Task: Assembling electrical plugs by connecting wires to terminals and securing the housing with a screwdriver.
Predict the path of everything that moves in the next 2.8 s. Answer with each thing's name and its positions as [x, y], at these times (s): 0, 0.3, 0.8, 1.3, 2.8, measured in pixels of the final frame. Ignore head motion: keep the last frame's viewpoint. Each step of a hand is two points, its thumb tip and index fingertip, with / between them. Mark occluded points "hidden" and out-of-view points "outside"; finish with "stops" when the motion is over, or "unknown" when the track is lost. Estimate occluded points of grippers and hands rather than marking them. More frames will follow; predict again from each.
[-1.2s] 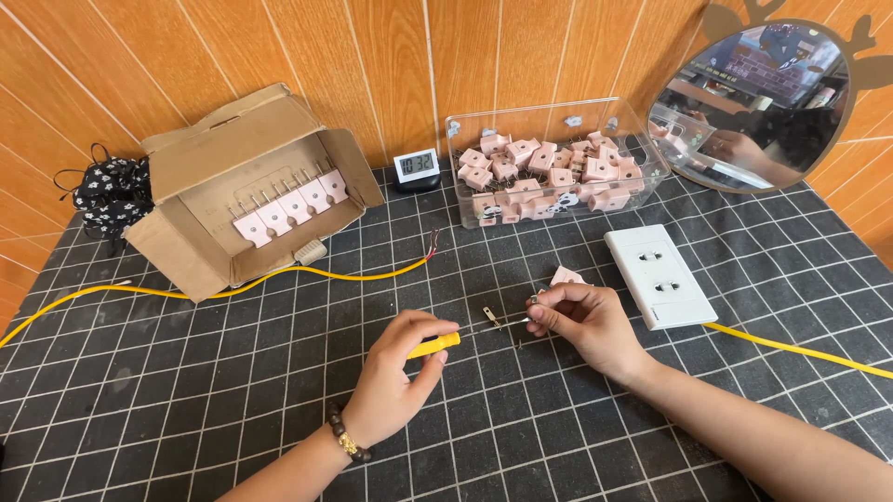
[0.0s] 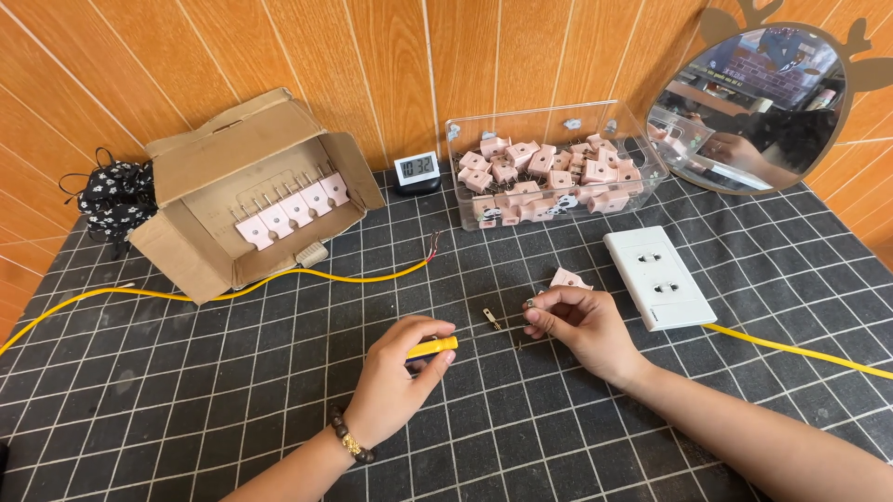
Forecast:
yellow-handled screwdriver: [448, 343] [445, 342] [420, 325] stops
yellow cable with stripped wire ends: [226, 296] [226, 296] [226, 296] [226, 296] [268, 366]
small metal plug terminal: [529, 311] [527, 311] [523, 317] [512, 330] [521, 320]
left hand: [450, 353]/[453, 336] [446, 350]/[453, 337] [425, 331]/[426, 320] [414, 308]/[403, 294] [466, 379]/[490, 359]
right hand: [531, 317]/[529, 315] [529, 319]/[526, 315] [525, 327]/[521, 320] [514, 339]/[509, 332] [521, 325]/[517, 326]

